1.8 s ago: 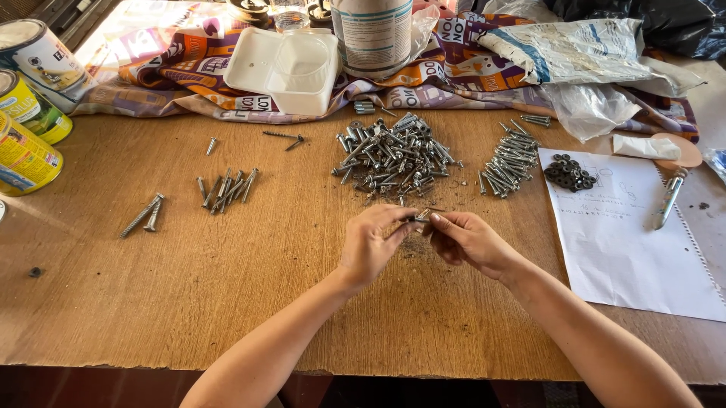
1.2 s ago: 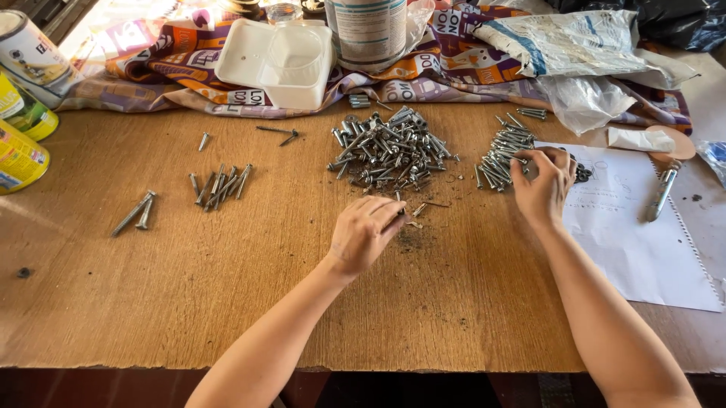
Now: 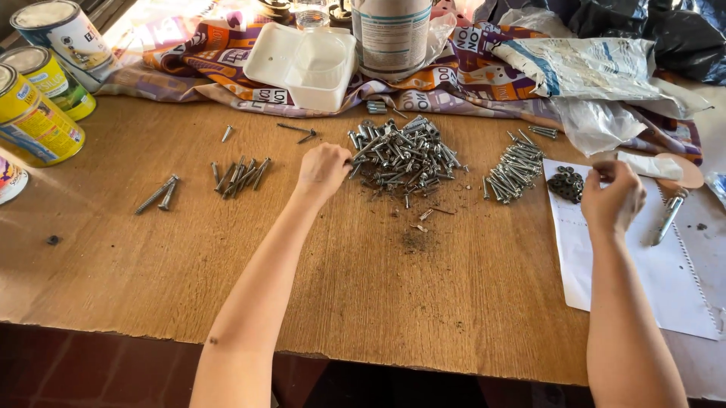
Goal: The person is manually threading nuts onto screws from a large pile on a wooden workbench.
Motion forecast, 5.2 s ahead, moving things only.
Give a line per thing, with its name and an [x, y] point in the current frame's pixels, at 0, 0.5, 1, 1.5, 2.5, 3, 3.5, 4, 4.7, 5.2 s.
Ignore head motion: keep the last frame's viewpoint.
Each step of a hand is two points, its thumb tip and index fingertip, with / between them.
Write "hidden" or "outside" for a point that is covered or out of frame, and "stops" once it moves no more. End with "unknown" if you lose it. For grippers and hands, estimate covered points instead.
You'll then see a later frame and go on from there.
silver screw: hidden [370, 179] [417, 215] [425, 218] [425, 221] [424, 223] stops
small black ring nut: hidden [378, 182] [428, 219] [439, 216] [437, 220] [436, 224] hidden hidden hidden hidden
left hand: [350, 167]/[343, 169] [372, 178]/[371, 172] [414, 216]/[412, 213] [416, 223]/[415, 217] [411, 224]/[413, 221] [410, 225]/[411, 221] [412, 228]/[414, 224] [413, 231]/[416, 227] [411, 234]/[417, 229] [411, 228]/[414, 224]
right hand: [594, 172]/[591, 167] [567, 168]/[570, 162] [427, 228]/[427, 217] [438, 225]/[438, 212] [434, 229]/[432, 221] [430, 231]/[432, 219] [433, 229]/[431, 232] [433, 230]/[429, 245] [434, 231]/[430, 249] [431, 230]/[428, 233]

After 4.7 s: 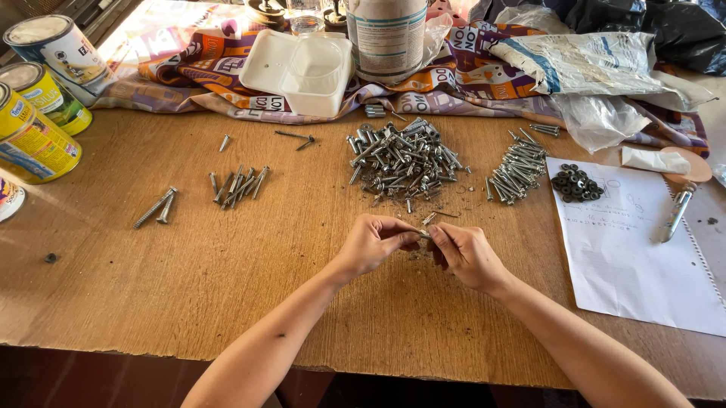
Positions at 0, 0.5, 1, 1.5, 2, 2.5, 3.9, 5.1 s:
left hand: [411, 238]/[417, 233] [411, 232]/[413, 228] [408, 232]/[414, 226] [420, 246]/[423, 217] [419, 244]/[426, 223] [418, 239]/[425, 226] stops
right hand: [434, 234]/[430, 253] [431, 234]/[428, 237] [436, 225]/[429, 240] [433, 229]/[425, 236] [433, 227]/[424, 234] [432, 226]/[427, 243] stops

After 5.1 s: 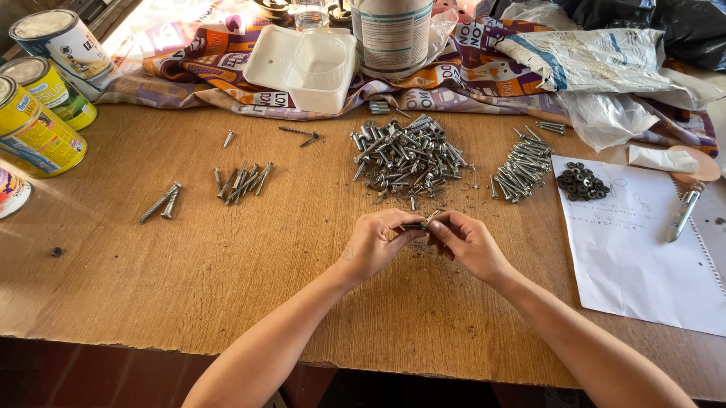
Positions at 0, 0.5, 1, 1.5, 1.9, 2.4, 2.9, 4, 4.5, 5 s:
right hand: [434, 223]/[426, 237] [436, 223]/[430, 240] [434, 226]/[430, 239] [433, 227]/[429, 230] [432, 230]/[431, 228] [437, 224]/[429, 227] [436, 227]/[430, 236] [434, 228]/[430, 227] stops

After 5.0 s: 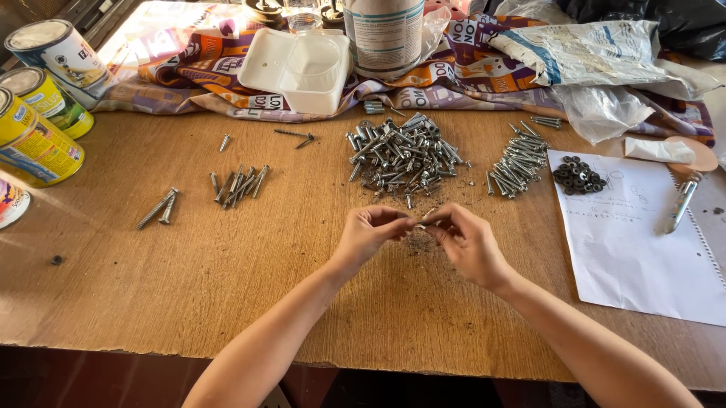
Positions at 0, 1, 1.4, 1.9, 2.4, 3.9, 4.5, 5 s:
silver screw: [419, 223] [420, 220] [422, 222] [417, 221] [419, 215] [477, 172] [527, 170] hidden
small black ring nut: hidden [401, 221] hidden hidden hidden hidden hidden [470, 168]
left hand: [413, 224]/[410, 222] [412, 228]/[412, 213] [405, 226]/[411, 220] [409, 226]/[408, 221] [414, 222]/[410, 213] [380, 211]/[389, 204] [425, 174]/[424, 164] [475, 161]/[468, 166]
right hand: [432, 227]/[426, 224] [431, 228]/[425, 218] [436, 218]/[426, 227] [434, 224]/[424, 218] [432, 216]/[427, 215] [484, 179]/[485, 173] [518, 170]/[517, 167] [475, 179]/[477, 168]

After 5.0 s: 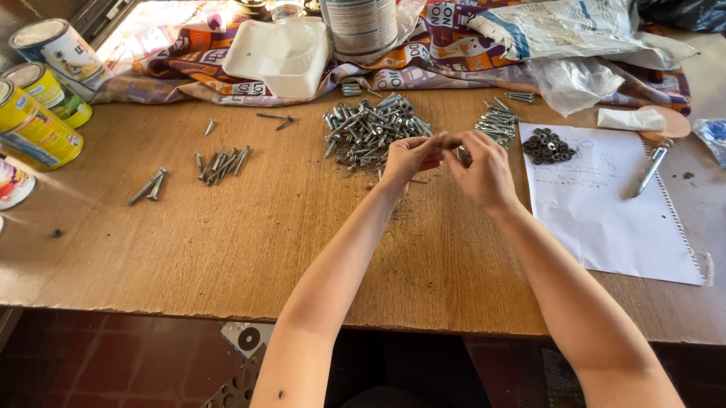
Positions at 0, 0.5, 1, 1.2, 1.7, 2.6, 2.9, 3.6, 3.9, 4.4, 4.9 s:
long silver hex bolt: hidden hidden hidden hidden hidden hidden hidden [126, 184] [140, 186] stops
left hand: [447, 136]/[443, 142] [387, 134]/[383, 137] [334, 135]/[327, 130] [333, 135]/[327, 130] [341, 155]/[326, 122] [323, 154]/[315, 126] [250, 133]/[252, 104] [156, 165]/[169, 158] [171, 168]/[184, 168] [172, 145]/[177, 140] [344, 139]/[344, 140]
right hand: [447, 153]/[448, 142] [500, 129]/[503, 129] [543, 139]/[547, 142] [546, 140]/[553, 142] [444, 145]/[446, 141] outside outside [136, 381]/[114, 347] [136, 365]/[107, 341] [141, 360]/[98, 344] [350, 191]/[341, 178]

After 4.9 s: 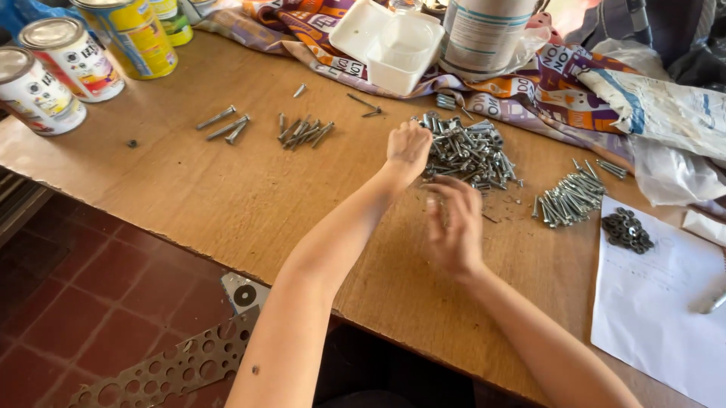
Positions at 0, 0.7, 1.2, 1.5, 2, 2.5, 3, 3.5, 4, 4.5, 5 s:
left hand: [419, 144]/[419, 145] [457, 211]/[496, 196] [461, 211]/[469, 207] [463, 206]/[472, 203] [458, 210]/[470, 208] [458, 209]/[468, 209] [459, 210]/[468, 211] [463, 211]/[469, 212] [462, 215]/[468, 216] [476, 221]/[485, 210] [472, 219]/[481, 211]
right hand: [431, 202]/[427, 187] [486, 213]/[486, 206] [489, 215]/[494, 209] [491, 214]/[494, 210] [498, 215]/[487, 223] [495, 217]/[485, 226] [493, 215]/[482, 230] [492, 213]/[482, 227] [496, 212]/[480, 243] [487, 219]/[470, 225] [483, 219]/[473, 224]

